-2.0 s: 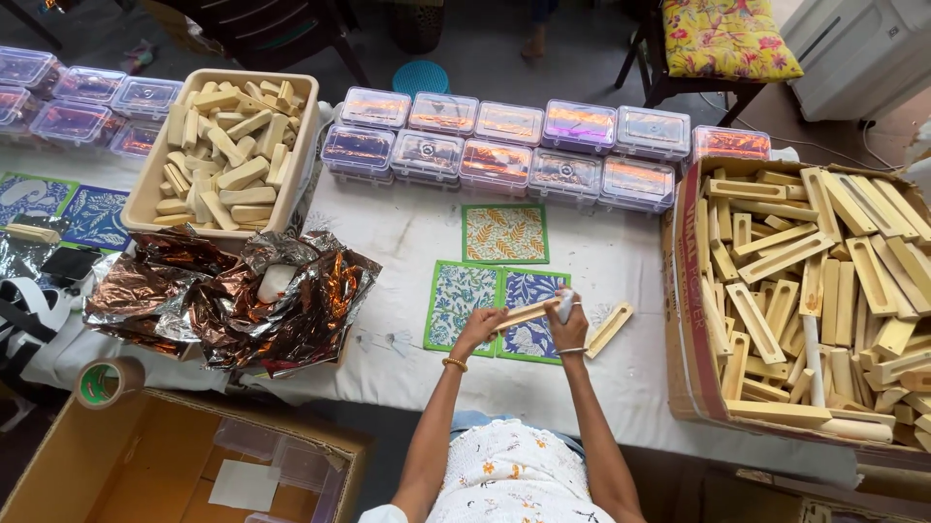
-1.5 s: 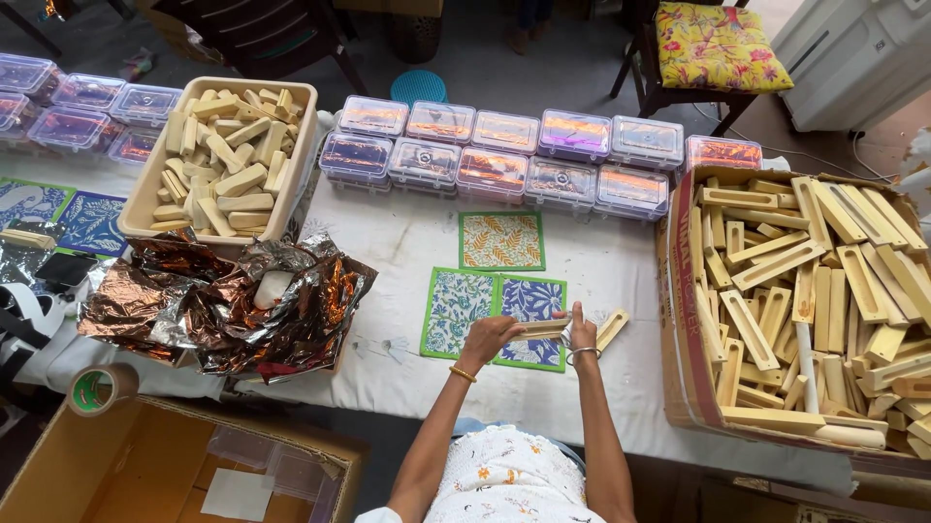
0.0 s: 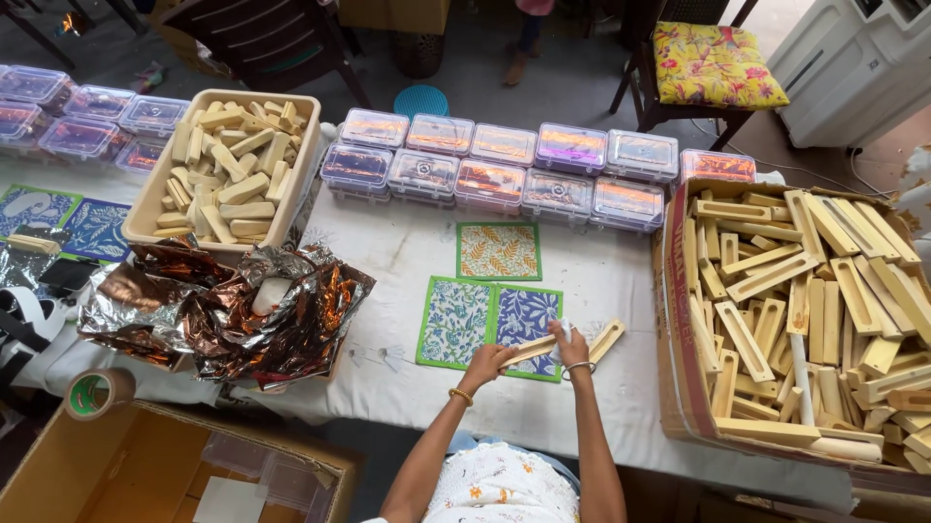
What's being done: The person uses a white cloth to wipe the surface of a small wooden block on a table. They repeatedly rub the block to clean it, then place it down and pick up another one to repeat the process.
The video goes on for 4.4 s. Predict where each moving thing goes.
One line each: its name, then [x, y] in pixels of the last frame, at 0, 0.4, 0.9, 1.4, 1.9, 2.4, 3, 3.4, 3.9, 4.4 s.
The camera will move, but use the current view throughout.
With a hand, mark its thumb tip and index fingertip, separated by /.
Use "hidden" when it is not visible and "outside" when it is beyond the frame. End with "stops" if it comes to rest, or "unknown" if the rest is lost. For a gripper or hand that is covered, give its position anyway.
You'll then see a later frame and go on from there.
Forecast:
slotted wooden block: [529, 350] [516, 341] [516, 336] [498, 342] [510, 335] [503, 336] [509, 344] [513, 349] [512, 348] [524, 348]
white cloth: [564, 333] [561, 342] [501, 343] [520, 332] [486, 344] [523, 333] [512, 344] [508, 346] [532, 344] [480, 354]
left hand: [517, 347]/[515, 365] [504, 346]/[504, 347] [490, 342]/[492, 338] [482, 336]/[490, 338] [478, 335]/[486, 338] [490, 344]/[489, 329] [496, 358]/[496, 335] stops
right hand: [554, 322]/[550, 323] [558, 337]/[572, 326] [514, 347]/[508, 341] [529, 335]/[526, 330] [485, 351]/[487, 344] [530, 333]/[529, 331] [526, 346]/[521, 340] [517, 343]/[518, 343] [542, 346]/[536, 340] [488, 360]/[482, 349]

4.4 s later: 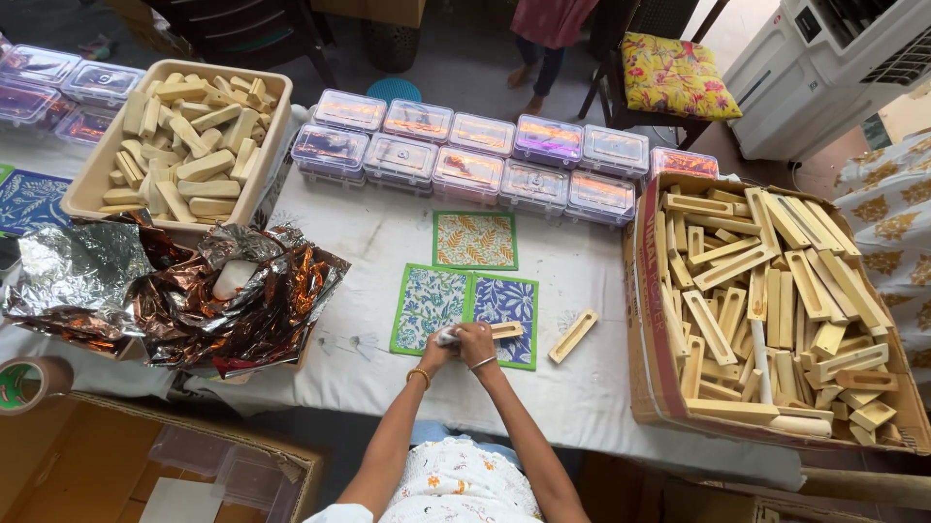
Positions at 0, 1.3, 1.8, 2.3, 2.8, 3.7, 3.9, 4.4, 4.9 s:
white cloth: [448, 336] [525, 300] [469, 319] [480, 320] [479, 321] [478, 318] [505, 323] [499, 325] [481, 324]
left hand: [465, 343]/[465, 327] [469, 339]/[468, 324] [466, 334]/[465, 328] [461, 332]/[461, 321] [453, 321]/[458, 319] stops
right hand: [455, 341]/[450, 330] [530, 318]/[537, 310] [471, 339]/[468, 329] [475, 335]/[475, 331] [465, 336]/[475, 332] [458, 338]/[473, 330] [497, 327]/[508, 331] [473, 336]/[494, 331] [459, 342]/[476, 329]

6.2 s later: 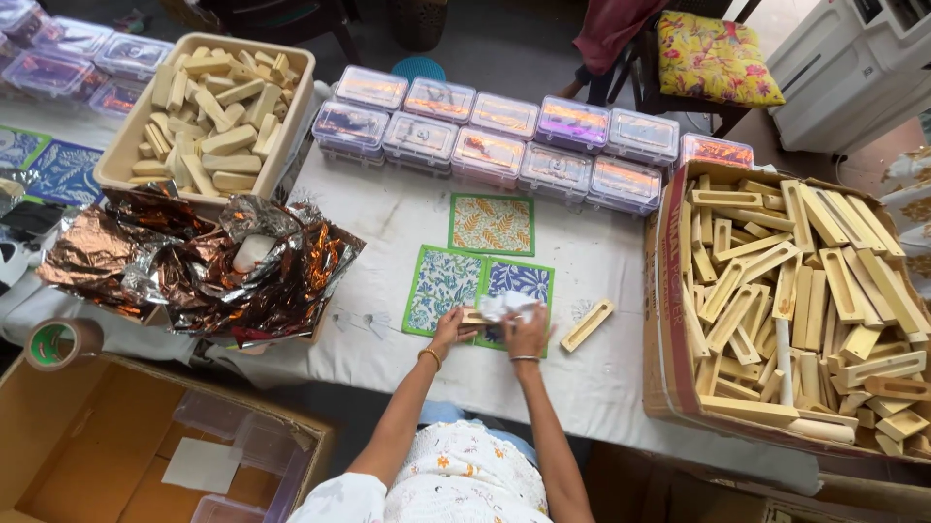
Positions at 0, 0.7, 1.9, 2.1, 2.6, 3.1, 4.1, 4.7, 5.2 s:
white cloth: [511, 307] [505, 308] [527, 312] [490, 311] [518, 306] [474, 311] [514, 304] [485, 308] [520, 305]
right hand: [505, 319]/[514, 315] [499, 328]/[505, 316] [497, 321]/[519, 299] [465, 329]/[492, 299] [503, 316]/[508, 294] [469, 322]/[463, 299] [507, 312]/[508, 292] [474, 318]/[478, 295] [515, 310]/[516, 299]

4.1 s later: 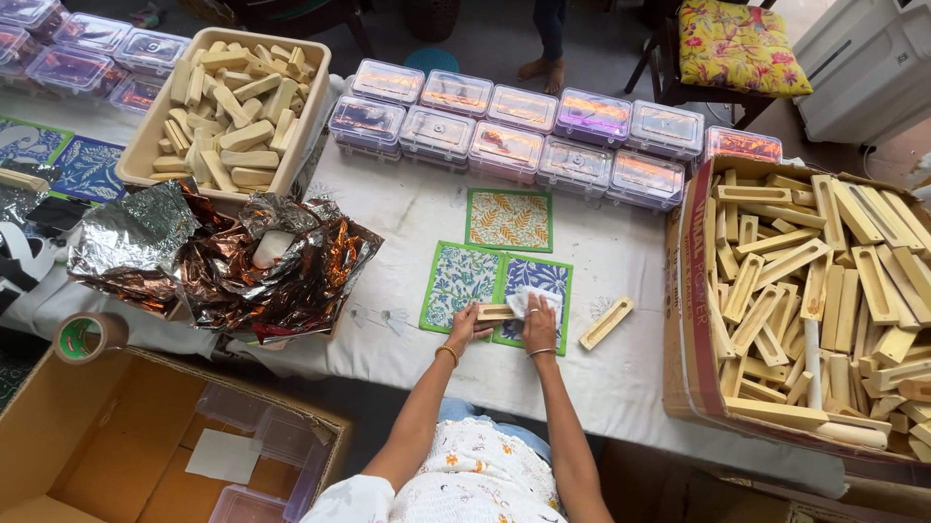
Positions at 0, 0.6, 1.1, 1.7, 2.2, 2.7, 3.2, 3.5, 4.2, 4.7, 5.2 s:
slotted wooden block: [509, 311] [515, 310] [509, 313] [529, 308] [535, 315] [527, 283] [527, 318] [531, 321] [519, 321] [427, 276] [416, 275]
white cloth: [534, 302] [504, 306] [539, 303] [556, 294] [571, 303] [529, 289] [547, 301] [565, 299] [548, 299] [616, 333] [602, 330]
left hand: [476, 298]/[490, 303] [469, 296]/[488, 308] [495, 310]/[495, 303] [509, 305]/[514, 299] [512, 314]/[508, 321] [514, 304]/[511, 321] [520, 321]/[515, 333] [512, 319]/[509, 343] [503, 324]/[502, 343] [433, 299]/[431, 302] [440, 304]/[425, 287]
right hand: [526, 310]/[528, 290] [493, 316]/[497, 292] [535, 308]/[536, 297] [553, 298]/[567, 291] [592, 307]/[575, 302] [518, 295]/[512, 298] [550, 293]/[535, 295] [570, 286]/[557, 295] [546, 289]/[531, 294] [597, 334]/[630, 343] [585, 339]/[611, 346]

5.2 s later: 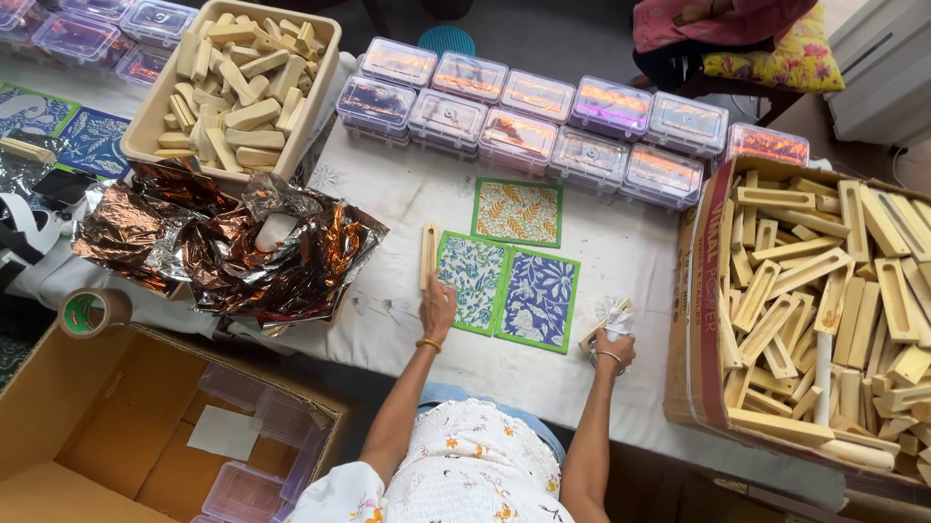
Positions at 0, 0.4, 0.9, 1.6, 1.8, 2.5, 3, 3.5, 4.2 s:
slotted wooden block: [607, 325] [527, 292] [530, 297] stops
white cloth: [617, 321] [546, 301] [579, 301] [525, 300] [518, 300] [545, 299] [544, 301] [520, 305] [527, 308]
left hand: [454, 287]/[439, 269] [530, 321]/[524, 307] [505, 304]/[508, 299] [496, 298]/[504, 299] stops
right hand: [598, 329]/[624, 338] [535, 304]/[538, 302] [584, 301]/[583, 293] [521, 310]/[520, 301] [511, 306]/[509, 298] [542, 300]/[538, 298] [540, 304]/[540, 299] [513, 307]/[514, 300] [522, 304]/[527, 299]

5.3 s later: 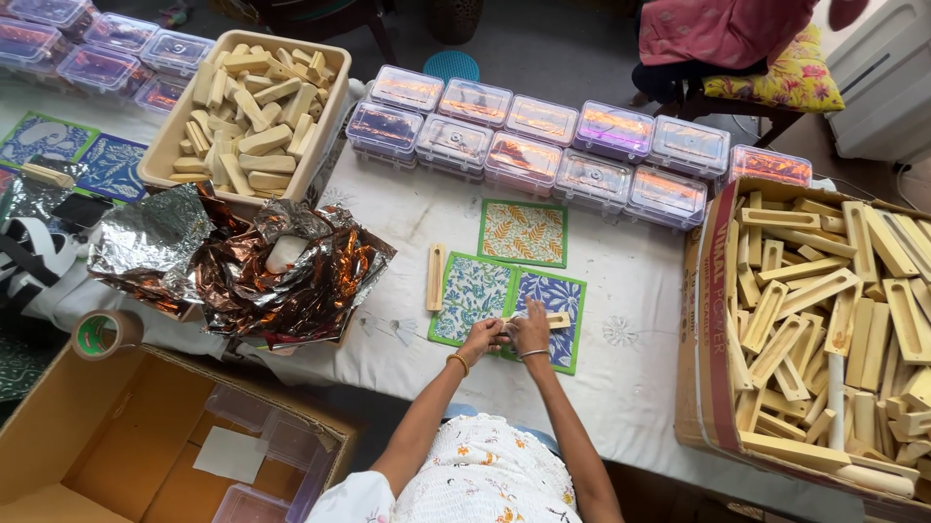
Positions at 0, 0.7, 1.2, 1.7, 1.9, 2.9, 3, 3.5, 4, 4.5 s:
white cloth: [518, 318] [545, 318] [565, 321] [565, 318] [558, 319] [521, 315] [516, 317] [553, 308] [546, 306] [517, 316]
left hand: [503, 320]/[509, 323] [504, 320]/[508, 325] [506, 320]/[512, 325] [506, 320]/[510, 325] [508, 321]/[514, 325] [497, 310]/[510, 320] [496, 305]/[507, 320] [505, 312]/[511, 320] [502, 309]/[510, 321] [490, 302]/[501, 323]
right hand: [511, 324]/[513, 318] [526, 322]/[528, 319] [555, 325]/[552, 322] [555, 323]/[553, 318] [550, 326]/[541, 322] [508, 324]/[507, 307] [504, 331]/[501, 312] [532, 316]/[542, 298] [536, 314]/[537, 295] [509, 329]/[512, 306]

